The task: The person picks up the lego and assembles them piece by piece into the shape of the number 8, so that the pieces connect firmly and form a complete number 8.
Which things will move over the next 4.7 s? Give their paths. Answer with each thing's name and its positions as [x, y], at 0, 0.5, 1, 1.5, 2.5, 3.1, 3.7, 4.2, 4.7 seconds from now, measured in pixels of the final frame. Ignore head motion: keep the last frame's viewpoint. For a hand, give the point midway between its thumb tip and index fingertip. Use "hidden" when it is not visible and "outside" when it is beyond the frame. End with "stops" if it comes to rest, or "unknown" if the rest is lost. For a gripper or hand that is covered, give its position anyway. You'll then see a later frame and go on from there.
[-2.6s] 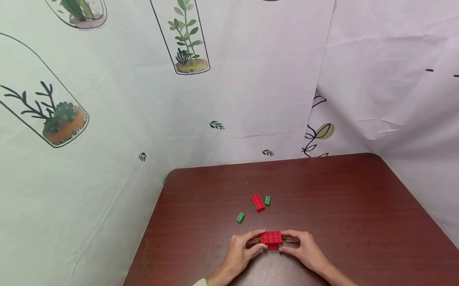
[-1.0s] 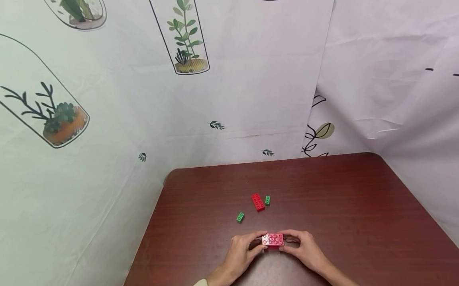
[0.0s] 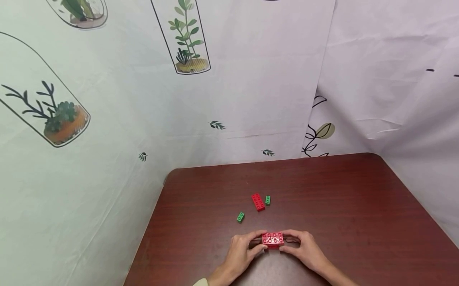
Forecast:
left hand: [265, 243] [265, 243] [267, 244] [267, 240] [266, 241] [266, 242] [266, 242] [265, 239] [244, 213]

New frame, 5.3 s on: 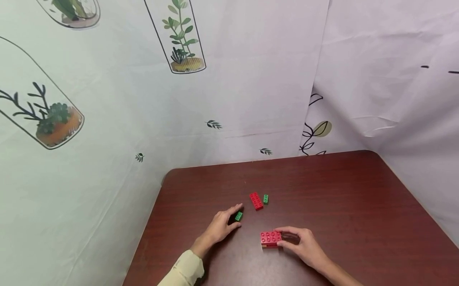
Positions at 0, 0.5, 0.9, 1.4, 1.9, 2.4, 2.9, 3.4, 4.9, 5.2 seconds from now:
small green lego brick: [239, 216] [239, 216] [240, 219] [245, 226] [254, 229] [258, 230] [260, 232] [262, 234] stops
left hand: [239, 216] [239, 219] [241, 222] [246, 229] [255, 233] [259, 234] [261, 236] [263, 238] stops

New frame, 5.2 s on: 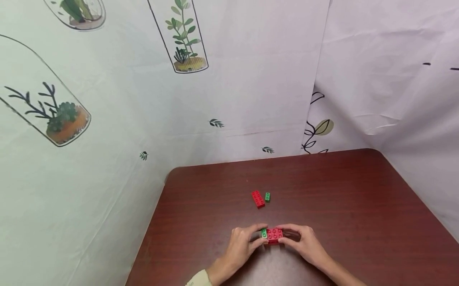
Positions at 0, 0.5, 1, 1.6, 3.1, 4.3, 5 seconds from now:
red lego brick: [274, 234] [274, 234] [274, 235] [274, 235] [274, 235] [274, 217] [273, 211]
red and green lego assembly: [273, 243] [273, 243] [273, 242] [274, 242] [274, 243] [273, 225] [273, 219]
small green lego brick: [264, 234] [264, 234] [264, 234] [264, 234] [264, 234] [263, 215] [264, 210]
small green lego brick: [268, 197] [268, 197] [268, 197] [268, 197] [268, 197] [272, 195] [278, 193]
left hand: [266, 237] [266, 237] [266, 239] [266, 239] [266, 238] [265, 218] [265, 213]
right hand: [275, 238] [275, 239] [274, 240] [275, 233] [266, 198] [270, 197] [276, 195]

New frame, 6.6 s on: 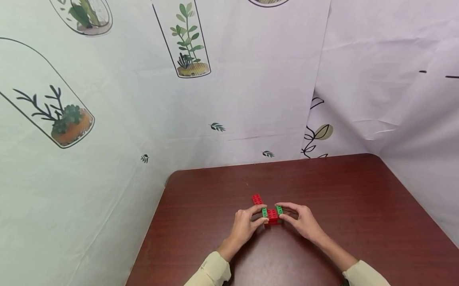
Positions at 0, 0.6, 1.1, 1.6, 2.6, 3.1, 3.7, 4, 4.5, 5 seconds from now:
left hand: [265, 216] [265, 215] [266, 215] [266, 215] [253, 196] [256, 199] [261, 201] stops

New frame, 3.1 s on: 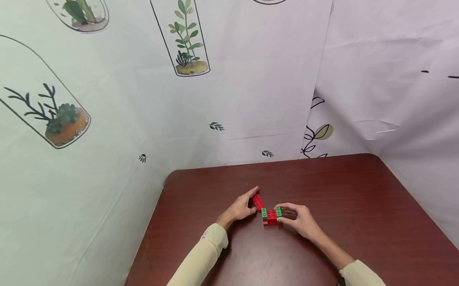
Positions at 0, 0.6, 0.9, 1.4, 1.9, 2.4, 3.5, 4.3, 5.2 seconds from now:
red lego brick: [258, 202] [261, 202] [264, 203] [265, 203] [265, 201] [266, 198] [271, 206] stops
left hand: [255, 199] [260, 202] [260, 203] [260, 203] [260, 202] [260, 198] [265, 209] [265, 211] [265, 212]

